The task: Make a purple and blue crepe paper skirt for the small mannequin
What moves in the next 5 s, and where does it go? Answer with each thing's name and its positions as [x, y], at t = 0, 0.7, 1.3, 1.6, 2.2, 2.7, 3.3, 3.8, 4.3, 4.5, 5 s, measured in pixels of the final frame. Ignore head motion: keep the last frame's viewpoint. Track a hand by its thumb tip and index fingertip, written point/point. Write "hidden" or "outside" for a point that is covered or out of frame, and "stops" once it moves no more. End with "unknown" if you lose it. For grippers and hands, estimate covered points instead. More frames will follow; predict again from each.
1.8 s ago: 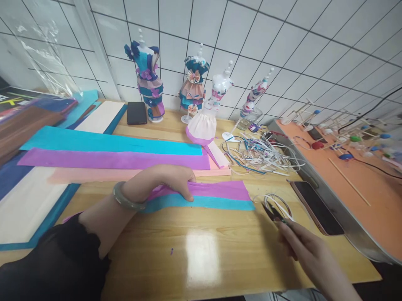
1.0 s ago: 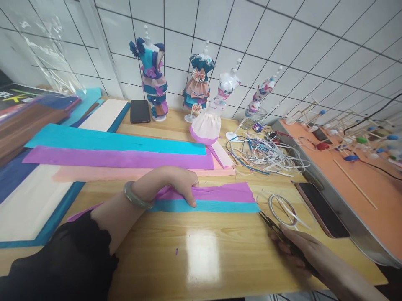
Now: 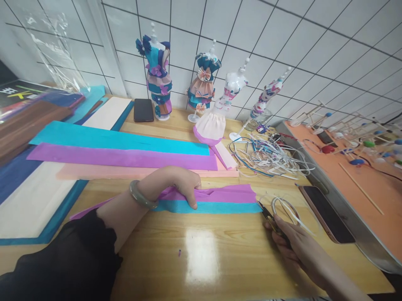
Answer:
black and yellow thread snips: [274, 224] [275, 223] [284, 223] [286, 216] [285, 212] [262, 224] [242, 230] [241, 229] [247, 230] [245, 227] [254, 207]
thin white tape roll: [286, 212] [286, 212] [286, 209] [290, 207] [287, 203] [256, 197] [231, 168] [238, 181] [226, 165] [229, 164] [230, 168]
left hand: [195, 208]/[189, 193] [193, 208]/[190, 196] [191, 206]/[188, 194] [196, 206]/[189, 195] [202, 203]/[191, 192] [252, 194]/[236, 203] [237, 166]/[234, 177] [245, 180]/[235, 188] [240, 163]/[234, 173] [241, 162]/[234, 171] [247, 165]/[236, 174]
right hand: [271, 215]/[270, 228] [272, 216]/[271, 230] [276, 225]/[284, 225] [280, 218]/[286, 217] [282, 214]/[283, 214] [262, 227]/[259, 223] [245, 238]/[240, 221] [259, 231]/[258, 234] [253, 239]/[246, 234] [251, 230]/[244, 234] [253, 209]/[247, 217]

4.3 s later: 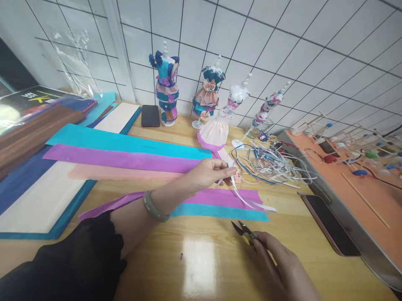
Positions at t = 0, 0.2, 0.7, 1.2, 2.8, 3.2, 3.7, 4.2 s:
black and yellow thread snips: [249, 236] [247, 233] [255, 212] [235, 237] stops
thin white tape roll: [229, 171] [231, 170] [232, 173] [229, 167] [246, 185] [249, 194] [293, 209] [298, 218]
left hand: [242, 168]/[236, 179] [244, 168]/[236, 176] [249, 171]/[238, 179] [239, 163]/[236, 172] [241, 181]/[240, 186] [245, 191]/[244, 197] [230, 189]/[226, 188] [212, 192]/[208, 193]
right hand: [254, 245]/[247, 240] [253, 236]/[245, 240] [255, 214]/[249, 223] [236, 245]/[229, 233] [294, 163]/[284, 150] [263, 199]/[260, 211] [304, 214]/[302, 223] [298, 211]/[296, 210]

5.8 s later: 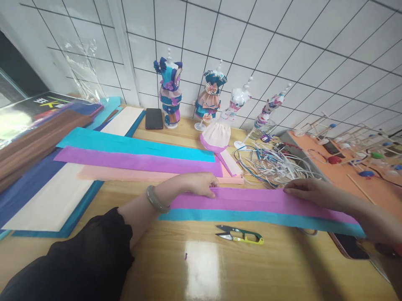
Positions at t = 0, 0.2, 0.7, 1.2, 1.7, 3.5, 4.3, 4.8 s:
joined purple and blue crepe paper strip: [254, 207] [244, 206] [237, 200] [243, 193] [241, 190] [258, 217] [241, 197] [233, 191]
left hand: [214, 198]/[211, 195] [214, 196]/[212, 194] [212, 191]/[212, 191] [209, 168]/[208, 168] [209, 142]/[204, 155] [210, 157]/[199, 166] [206, 160]/[205, 164] [215, 165]/[204, 173]
right hand: [285, 189]/[285, 194] [262, 185]/[258, 182] [232, 189]/[230, 190] [251, 186]/[256, 193] [249, 187]/[263, 196] [301, 197]/[299, 200] unknown

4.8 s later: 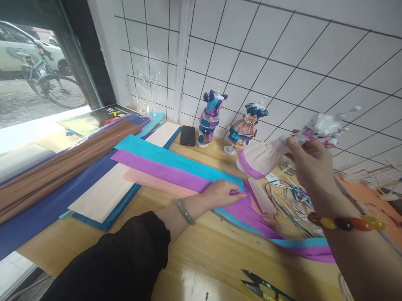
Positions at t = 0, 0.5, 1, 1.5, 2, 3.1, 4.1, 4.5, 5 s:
joined purple and blue crepe paper strip: [267, 231] [271, 233] [271, 233] [271, 233] [271, 233] [278, 239] [284, 270] stops
thin white tape roll: outside outside outside outside outside outside outside outside [321, 209]
small mannequin with pale pink, purple-hemmed skirt: hidden [255, 153] [246, 153] [250, 154] stops
left hand: [248, 196]/[234, 200] [209, 153]/[215, 167] [213, 157]/[217, 161] [221, 159]/[223, 160] [221, 159]/[225, 161] [218, 157]/[218, 159] [217, 156]/[217, 158] [216, 155]/[216, 157] [239, 154]/[236, 164]

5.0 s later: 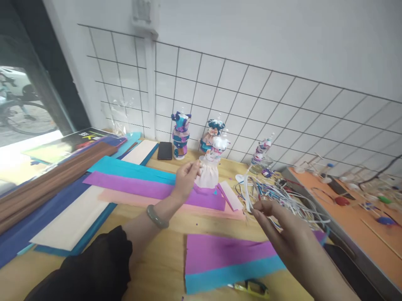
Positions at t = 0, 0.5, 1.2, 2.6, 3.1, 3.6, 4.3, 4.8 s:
thin white tape roll: [247, 194] [239, 157] [241, 175] [258, 167] stops
small mannequin with pale pink, purple-hemmed skirt: [212, 161] [212, 161] [212, 161] [228, 173] stops
left hand: [199, 162]/[201, 171] [217, 163]/[220, 174] [222, 175]/[218, 172] [236, 173]/[230, 165] [236, 173]/[228, 167] [235, 172]/[229, 167] [236, 170]/[231, 166] [235, 168]/[231, 166]
right hand: [255, 215]/[253, 215] [230, 176]/[226, 173] [228, 173]/[225, 172] [244, 167]/[248, 168] [240, 169]/[245, 169] stops

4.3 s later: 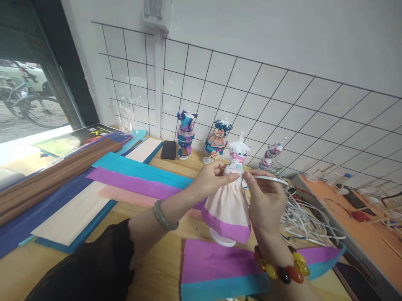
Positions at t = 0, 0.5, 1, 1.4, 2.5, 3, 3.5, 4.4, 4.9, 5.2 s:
small mannequin with pale pink, purple-hemmed skirt: [234, 177] [234, 178] [235, 178] [236, 179] [237, 181] [235, 181] [239, 183] [244, 185] [240, 179] [242, 169]
left hand: [241, 175]/[236, 171] [241, 173]/[236, 170] [239, 172]/[238, 169] [237, 172]/[238, 170] [237, 172]/[243, 168] [234, 169]/[248, 169] [238, 170]/[245, 164] [240, 175]/[238, 174] [238, 168]/[235, 173] [255, 190]/[250, 195]

